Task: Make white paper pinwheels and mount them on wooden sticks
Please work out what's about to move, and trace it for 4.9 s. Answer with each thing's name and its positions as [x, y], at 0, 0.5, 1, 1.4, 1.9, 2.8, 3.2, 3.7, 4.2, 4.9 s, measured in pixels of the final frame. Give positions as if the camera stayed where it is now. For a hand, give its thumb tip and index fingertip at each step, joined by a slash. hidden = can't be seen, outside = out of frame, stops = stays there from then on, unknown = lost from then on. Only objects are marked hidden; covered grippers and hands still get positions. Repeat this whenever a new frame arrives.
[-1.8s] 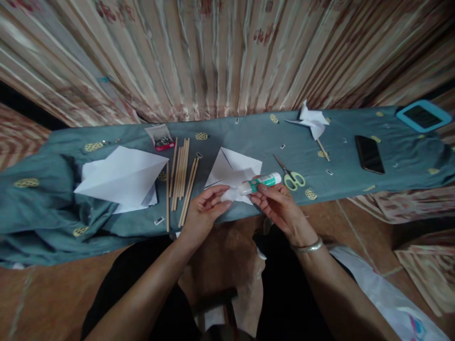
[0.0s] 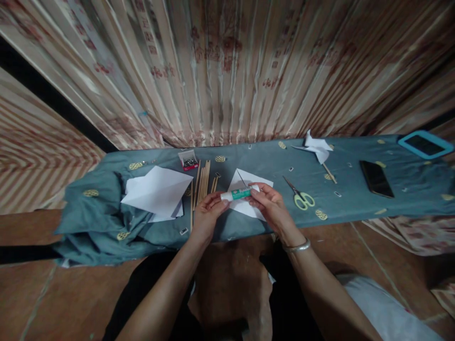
green and white glue stick: [242, 193] [231, 169] [213, 173] stops
white glue stick cap: [226, 197] [223, 164] [215, 163] stops
left hand: [230, 201]/[222, 194] [228, 205]/[227, 195] [229, 221]/[235, 217] [238, 220]/[244, 214] [251, 214]/[252, 212] [246, 223]/[254, 216] [246, 220]/[251, 215] stops
right hand: [251, 191]/[251, 188] [228, 174]/[233, 171] [210, 182]/[209, 177] [261, 191]/[254, 187] [271, 211]/[257, 204] [255, 208]/[253, 209] [253, 206]/[254, 209] [253, 205]/[254, 209] [252, 205]/[253, 209] [252, 209]/[242, 202]

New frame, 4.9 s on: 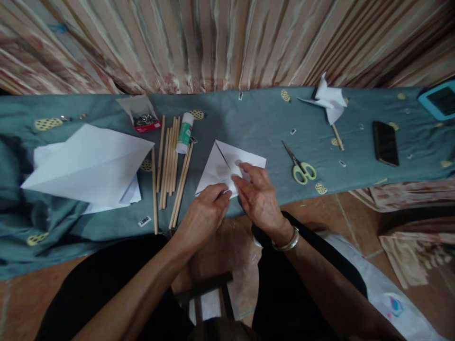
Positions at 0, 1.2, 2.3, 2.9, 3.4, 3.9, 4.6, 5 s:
white slit paper square (pinwheel): [230, 170] [229, 172] [237, 176] [239, 176] [240, 176] [237, 175] stops
left hand: [229, 200]/[233, 196] [228, 200]/[233, 197] [241, 209]/[243, 200] [230, 205]/[232, 203] [231, 209]/[233, 207] [233, 210]/[245, 202] [234, 209]/[241, 201] [235, 210]/[241, 202]
right hand: [237, 188]/[225, 179] [246, 177]/[234, 168] [262, 182]/[263, 174] [268, 197]/[256, 184] [259, 188]/[254, 189] [243, 181]/[240, 184] stops

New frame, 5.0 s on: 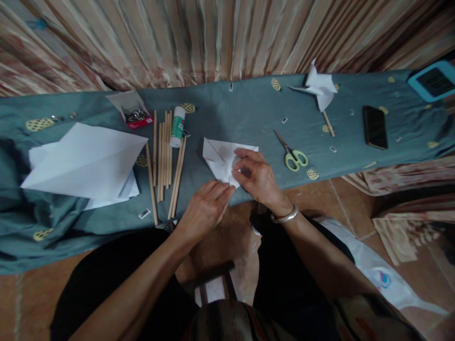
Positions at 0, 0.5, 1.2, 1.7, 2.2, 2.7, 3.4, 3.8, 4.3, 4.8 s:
left hand: [229, 198]/[235, 191] [229, 198]/[235, 191] [228, 199]/[235, 193] [229, 198]/[235, 193] [219, 193]/[227, 187] [207, 174]/[219, 167] [232, 196]/[233, 194] [228, 198]/[230, 195] [228, 200]/[231, 197] [228, 198]/[231, 188]
right hand: [236, 171]/[233, 172] [235, 172]/[228, 172] [233, 183]/[225, 174] [248, 167]/[232, 159] [252, 152]/[249, 151] [255, 171]/[255, 166] [263, 178]/[251, 170] [252, 193]/[247, 191] [240, 178]/[240, 180] [237, 174]/[235, 176]

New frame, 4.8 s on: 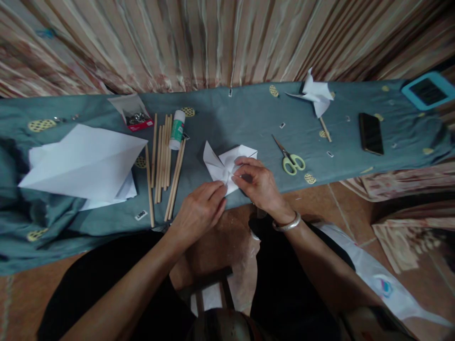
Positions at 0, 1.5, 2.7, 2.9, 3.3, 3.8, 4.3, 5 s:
left hand: [225, 201]/[229, 191] [225, 201]/[231, 194] [227, 199]/[232, 192] [228, 199]/[230, 195] [228, 198]/[231, 193] [228, 199]/[231, 194] [229, 198]/[232, 193] [220, 193]/[225, 187]
right hand: [235, 177]/[233, 179] [232, 176]/[228, 174] [232, 189]/[222, 176] [230, 188]/[222, 175] [239, 184]/[226, 174] [234, 187]/[224, 176] [251, 171]/[244, 150] [257, 158]/[256, 144]

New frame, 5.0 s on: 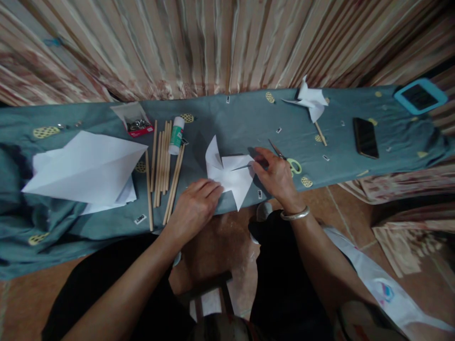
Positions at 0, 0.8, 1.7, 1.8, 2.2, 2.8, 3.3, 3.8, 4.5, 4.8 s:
left hand: [218, 197]/[223, 191] [213, 185]/[219, 181] [222, 187]/[227, 185] stops
right hand: [254, 162]/[253, 149] [254, 180]/[253, 171] [264, 186]/[254, 184] [261, 189]/[253, 185] [262, 188]/[256, 185] [258, 193]/[252, 188] [245, 181]/[241, 181] [234, 175]/[231, 175] stops

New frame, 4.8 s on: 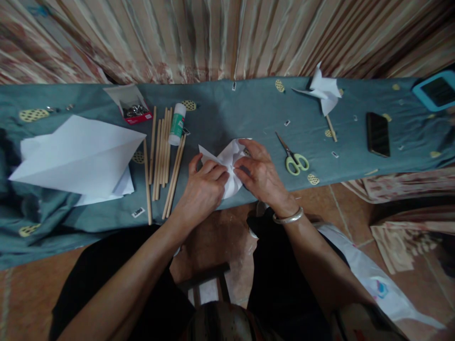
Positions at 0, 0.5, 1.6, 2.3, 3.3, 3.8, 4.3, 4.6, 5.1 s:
white slit paper square (pinwheel): [229, 169] [229, 169] [229, 166] [231, 166] [225, 168] [228, 165] [231, 166] [234, 165] [237, 164]
left hand: [225, 182]/[229, 180] [226, 182]/[229, 179] [222, 180]/[232, 173] [227, 174]/[236, 166] [207, 183]/[199, 165] [217, 176]/[212, 162] [231, 175]/[215, 149] [237, 174]/[229, 152] [238, 175]/[236, 159]
right hand: [236, 169]/[232, 168] [234, 170]/[232, 168] [238, 182]/[228, 171] [241, 184]/[229, 171] [241, 185]/[229, 172] [243, 185]/[229, 171] [245, 184]/[231, 173] [248, 184]/[235, 172] [251, 184]/[238, 169]

